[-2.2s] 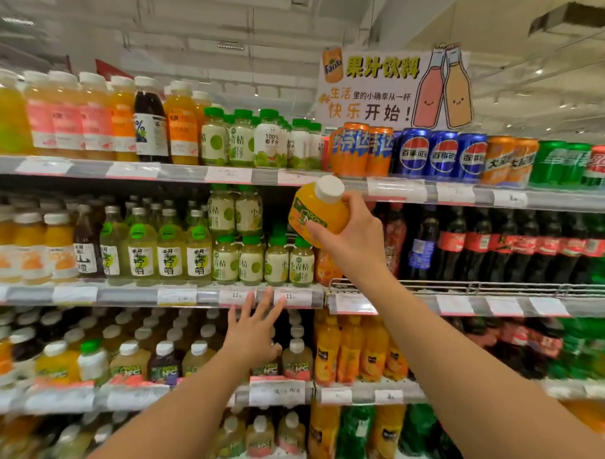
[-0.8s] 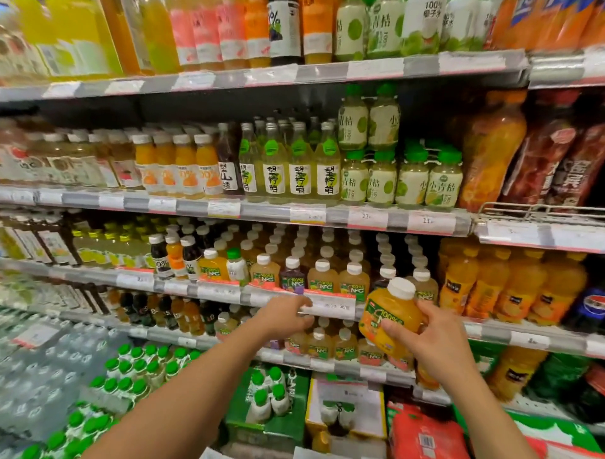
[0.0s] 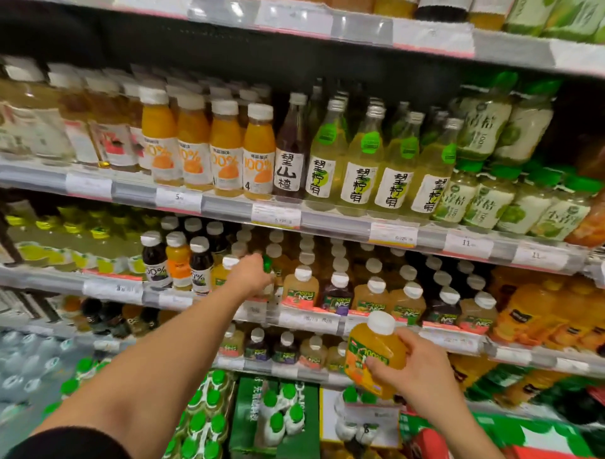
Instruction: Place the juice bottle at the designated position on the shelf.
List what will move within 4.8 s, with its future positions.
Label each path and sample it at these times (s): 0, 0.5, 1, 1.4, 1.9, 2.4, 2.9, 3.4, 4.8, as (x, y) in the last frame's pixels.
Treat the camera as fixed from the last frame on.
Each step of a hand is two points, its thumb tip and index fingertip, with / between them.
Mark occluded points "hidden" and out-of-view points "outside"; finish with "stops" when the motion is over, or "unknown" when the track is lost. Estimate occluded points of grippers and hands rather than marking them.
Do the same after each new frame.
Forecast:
orange NFC juice bottle: (374, 355) (313, 285) (265, 271) (263, 285) stops
green-capped coconut water bottle: (265, 276) (251, 266) (205, 318) (207, 327) (216, 336) (238, 339) (224, 364) (205, 365) (219, 366)
left hand: (275, 276)/(260, 264) (259, 258)/(249, 249) (208, 308)/(199, 297) (211, 322)/(202, 311) (222, 330)/(213, 317) (246, 334)/(236, 319) (233, 360)/(222, 345) (215, 360)/(205, 346) (225, 361)/(218, 347)
right hand: (363, 362)/(378, 336) (303, 292)/(319, 273) (261, 279)/(269, 265) (265, 293)/(272, 262) (297, 286)/(301, 275) (295, 290)/(294, 267) (264, 281)/(268, 261) (252, 273)/(259, 256) (285, 263)/(289, 258)

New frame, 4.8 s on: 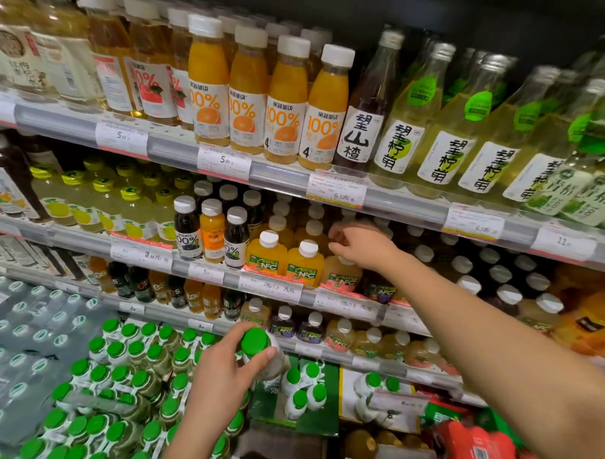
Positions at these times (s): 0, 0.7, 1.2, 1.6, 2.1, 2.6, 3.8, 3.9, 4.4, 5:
green-capped coconut water bottle: (262, 352) (323, 347) (463, 345) (571, 344) outside outside outside outside outside outside
left hand: (274, 351)/(262, 333) (349, 349)/(328, 326) (511, 340)/(489, 329) outside outside outside outside outside outside outside
right hand: (330, 244)/(333, 239) (358, 279)/(354, 262) (473, 378)/(464, 313) (595, 366)/(587, 313) outside outside outside outside outside outside

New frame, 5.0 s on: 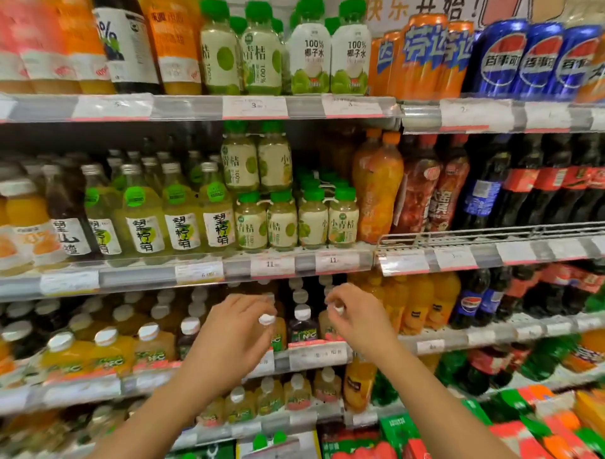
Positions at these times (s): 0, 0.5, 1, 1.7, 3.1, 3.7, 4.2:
peach NFC juice bottle: (333, 323) (330, 318) (334, 330) (346, 415) (188, 343) stops
purple grape NFC juice bottle: (189, 338) (189, 338) (189, 338) (197, 341) outside (192, 449) (316, 365)
left hand: (273, 329)/(276, 316) (221, 396)/(222, 382) (208, 395)/(212, 381) (201, 333)/(191, 316) outside (198, 451)/(193, 407) (241, 446)/(241, 422)
right hand: (328, 305)/(326, 300) (326, 317)/(328, 302) (343, 335)/(341, 318) (341, 432)/(343, 392) (181, 331)/(191, 320) outside/(186, 411) (314, 379)/(318, 346)

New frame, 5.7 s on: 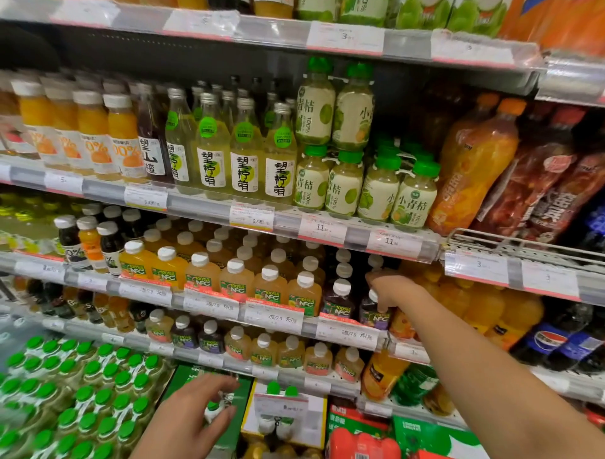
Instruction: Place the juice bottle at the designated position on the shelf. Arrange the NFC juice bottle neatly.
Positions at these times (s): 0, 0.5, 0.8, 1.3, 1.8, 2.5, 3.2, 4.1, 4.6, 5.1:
left hand: (237, 413)/(242, 391) (238, 429)/(241, 409) (239, 424)/(243, 404) (223, 411)/(229, 389) (208, 402)/(212, 383) (192, 372)/(196, 355) (211, 261)/(198, 262) (235, 271)/(238, 263) (234, 277)/(241, 258) (221, 318)/(231, 307)
right hand: (387, 310)/(371, 282) (379, 310)/(375, 284) (380, 309)/(375, 286) (378, 306)/(372, 292) (337, 295)/(340, 279) (297, 280)/(300, 268) (302, 287)/(299, 275) (301, 288)/(297, 278) (261, 285)/(276, 267) (263, 287)/(270, 266)

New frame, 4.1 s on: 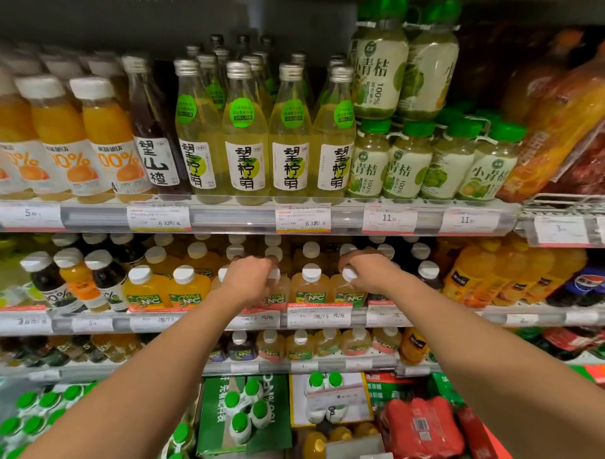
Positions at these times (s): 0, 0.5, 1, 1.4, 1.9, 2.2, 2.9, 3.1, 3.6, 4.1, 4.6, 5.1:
purple grape NFC juice bottle: (241, 347) (241, 347) (241, 347) (241, 347) (241, 347) (241, 347) (241, 347) (241, 347) (244, 347) (246, 346) (240, 349) (219, 388)
peach NFC juice bottle: (356, 343) (356, 343) (356, 343) (356, 343) (356, 343) hidden hidden hidden (352, 342) (359, 343) (340, 345) (257, 353)
left hand: (271, 279)/(271, 268) (275, 286)/(275, 262) (279, 338)/(284, 321) (316, 379)/(319, 371) (286, 388)/(291, 374) (288, 358)/(293, 344) (306, 339)/(304, 330) (305, 338)/(303, 329) (274, 333)/(270, 323) (242, 350)/(243, 341) (236, 359)/(234, 342) (218, 389)/(213, 373)
right hand: (351, 283)/(341, 272) (308, 289)/(314, 264) (311, 290)/(309, 264) (354, 389)/(349, 375) (353, 366)/(349, 359) (336, 341)/(339, 335) (326, 342)/(332, 331) (327, 342)/(331, 331) (356, 338)/(353, 330) (366, 346)/(371, 346) (341, 350)/(345, 335) (256, 356)/(259, 339)

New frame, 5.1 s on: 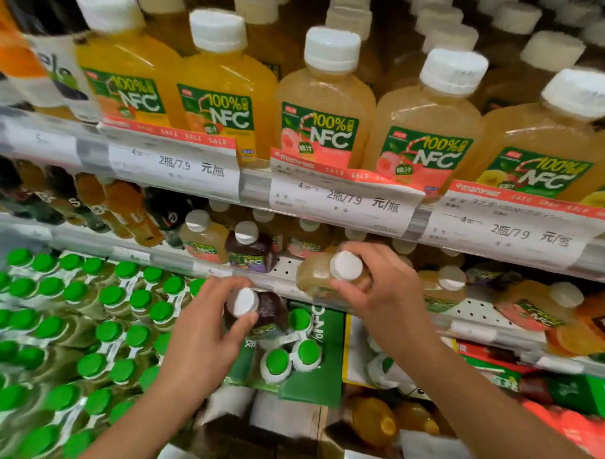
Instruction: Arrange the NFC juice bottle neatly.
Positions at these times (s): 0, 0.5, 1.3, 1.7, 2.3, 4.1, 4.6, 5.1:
purple grape NFC juice bottle: (256, 312) (237, 324) (252, 320) (263, 323) (249, 315) (459, 321) (498, 300) (486, 299)
peach NFC juice bottle: (331, 274) (290, 260) (294, 258) stops
purple grape NFC juice bottle: (249, 248) (249, 248) (249, 248) (249, 248) (249, 248) hidden (370, 305) (389, 319)
left hand: (256, 315)/(250, 288) (239, 332)/(235, 301) (252, 326)/(253, 298) (262, 326)/(264, 297) (247, 316)/(247, 288) unknown
right hand: (331, 279)/(340, 252) (291, 255)/(302, 250) (342, 263)/(346, 257) (319, 256)/(331, 252) (298, 257)/(300, 233) (453, 332)/(479, 298) (496, 320)/(508, 285) (490, 303)/(486, 266)

